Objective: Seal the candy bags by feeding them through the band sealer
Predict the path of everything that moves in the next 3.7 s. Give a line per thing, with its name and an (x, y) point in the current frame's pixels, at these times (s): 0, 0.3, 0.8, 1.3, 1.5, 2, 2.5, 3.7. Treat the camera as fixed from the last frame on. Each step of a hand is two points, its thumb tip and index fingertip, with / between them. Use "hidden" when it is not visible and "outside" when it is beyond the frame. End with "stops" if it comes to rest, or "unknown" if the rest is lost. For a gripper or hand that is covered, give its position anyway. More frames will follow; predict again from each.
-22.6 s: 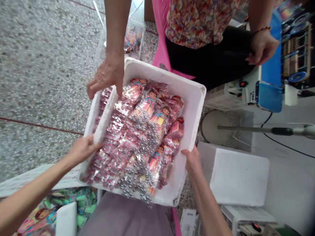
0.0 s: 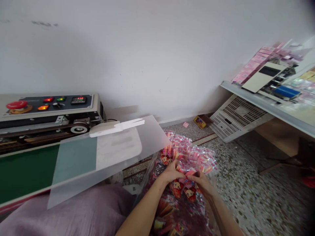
bunch of pink candy bags: (187, 177) (186, 175) (186, 177) (194, 179) (157, 168) (108, 139) (110, 138) (115, 137)
left hand: (186, 179)/(184, 164) (183, 179)/(185, 165) (186, 184)/(183, 166) (199, 174)/(188, 155) (158, 175)/(153, 142) (106, 151)/(101, 130) (107, 148)/(104, 129) (105, 137)/(108, 133)
right hand: (187, 175)/(186, 164) (186, 176)/(189, 162) (187, 179)/(188, 168) (197, 166)/(200, 161) (158, 158)/(164, 149) (102, 150)/(113, 128) (107, 148)/(117, 130) (117, 138)/(126, 132)

